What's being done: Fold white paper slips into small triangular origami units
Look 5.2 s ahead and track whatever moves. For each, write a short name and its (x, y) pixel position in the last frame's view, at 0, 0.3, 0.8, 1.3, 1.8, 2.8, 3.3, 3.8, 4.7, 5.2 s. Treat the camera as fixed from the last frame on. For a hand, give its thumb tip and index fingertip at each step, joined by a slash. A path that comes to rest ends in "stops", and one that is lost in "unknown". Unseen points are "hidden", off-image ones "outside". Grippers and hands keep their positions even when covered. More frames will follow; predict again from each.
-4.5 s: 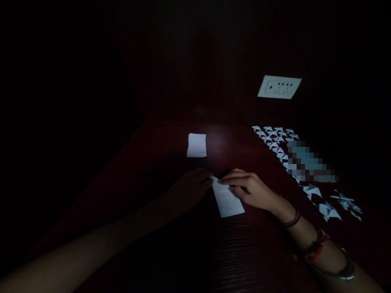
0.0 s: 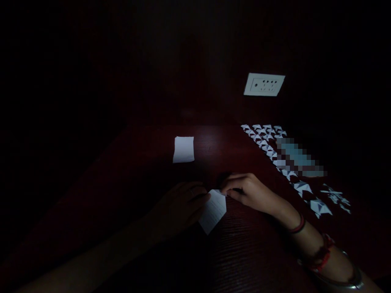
left hand: (202, 207)/(213, 198) (203, 204)/(211, 196) (203, 205)/(213, 196) (202, 207)/(214, 197) (202, 209)/(215, 200) (201, 211)/(215, 201) (202, 211)/(215, 201) (201, 211)/(215, 201) (203, 212)/(212, 197) (206, 215)/(213, 200)
right hand: (230, 192)/(222, 198) (230, 196)/(222, 203) (229, 199)/(219, 207) (228, 202)/(220, 212) (228, 204)/(220, 214) (226, 202)/(215, 203) (225, 202)/(218, 203) (228, 201)/(224, 206) (229, 219)/(217, 198) (224, 190)/(226, 189)

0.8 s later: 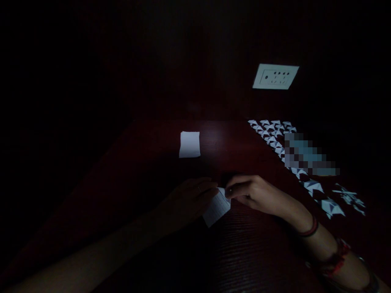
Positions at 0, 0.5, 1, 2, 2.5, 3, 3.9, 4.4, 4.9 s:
left hand: (209, 201)/(219, 192) (209, 202)/(220, 193) (208, 204)/(221, 196) (207, 207)/(221, 197) (208, 206)/(222, 197) (207, 206)/(222, 197) (210, 207)/(219, 193) (213, 210)/(220, 196) (213, 213)/(215, 197)
right hand: (236, 195)/(226, 203) (235, 199)/(227, 208) (235, 200)/(227, 210) (233, 199)/(222, 198) (232, 198)/(224, 199) (235, 197)/(231, 202) (236, 215)/(224, 194) (231, 186)/(233, 185) (228, 196)/(225, 187)

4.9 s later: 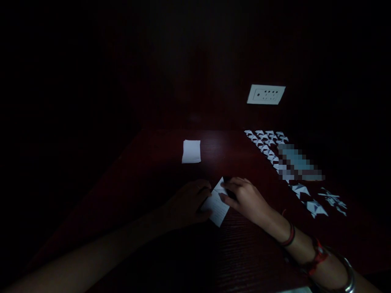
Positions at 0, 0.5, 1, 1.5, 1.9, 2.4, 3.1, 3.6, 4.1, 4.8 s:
left hand: (210, 210)/(212, 196) (211, 213)/(216, 183) (211, 212)/(220, 191) (211, 212)/(221, 192) (211, 212)/(220, 185) (211, 212)/(219, 185) (212, 212)/(220, 186) (210, 210)/(216, 191) (212, 207)/(217, 190) (208, 197)/(214, 192)
right hand: (223, 196)/(221, 188) (230, 186)/(225, 177) (229, 182)/(227, 173) (229, 186)/(225, 176) (228, 187)/(224, 184) (229, 190)/(223, 183) (228, 194)/(220, 192) (228, 189)/(222, 192) (224, 192)/(221, 180) (219, 194)/(213, 190)

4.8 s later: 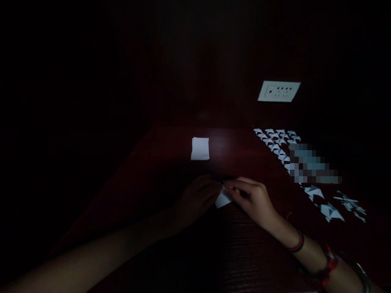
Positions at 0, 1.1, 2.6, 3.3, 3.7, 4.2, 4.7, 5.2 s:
white lined paper slip: (222, 198) (223, 207) (222, 206) (223, 205) (221, 210) (218, 211) (220, 209) (227, 211)
right hand: (229, 191)/(222, 187) (231, 189)/(230, 195) (230, 192)/(230, 196) (232, 190)/(232, 195) (228, 193)/(224, 195) (234, 199)/(232, 202) (230, 195)/(227, 196) (230, 192)/(227, 195)

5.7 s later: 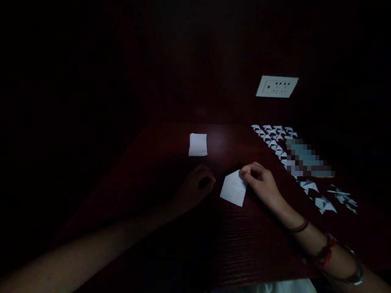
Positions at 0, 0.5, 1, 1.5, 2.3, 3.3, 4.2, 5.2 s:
white lined paper slip: (234, 188) (233, 194) (223, 187) (222, 184) (232, 182) (232, 184) stops
left hand: (212, 181)/(216, 183) (224, 207)/(229, 196) (214, 189)/(217, 179) (219, 203)/(229, 196) (221, 206)/(230, 195) (221, 203)/(228, 195) (215, 200)/(228, 195) (215, 200)/(227, 196)
right hand: (243, 171)/(242, 176) (242, 182)/(239, 166) (236, 192)/(228, 174) (234, 193)/(230, 189) (244, 176)/(239, 164) (244, 198)/(232, 200) (245, 202)/(233, 204) (250, 181)/(239, 178)

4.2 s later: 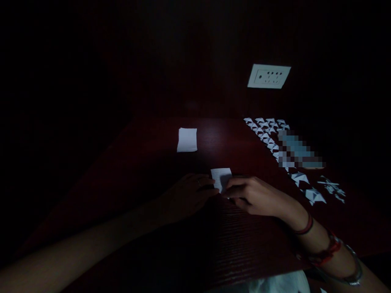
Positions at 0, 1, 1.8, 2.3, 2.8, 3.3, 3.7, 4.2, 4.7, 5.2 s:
left hand: (205, 198)/(219, 193) (205, 198)/(217, 194) (205, 198)/(220, 193) (207, 198)/(220, 192) (207, 198)/(220, 192) (208, 197)/(218, 189) (208, 195)/(215, 186) (210, 198)/(216, 185) (209, 198)/(215, 183) (208, 196)/(216, 182)
right hand: (236, 199)/(223, 201) (241, 176)/(229, 174) (233, 173)/(227, 159) (228, 183)/(219, 180) (227, 182)/(222, 179) (228, 188)/(220, 186) (229, 191)/(220, 190) (226, 192)/(219, 195) (229, 190)/(220, 186) (229, 190)/(224, 188)

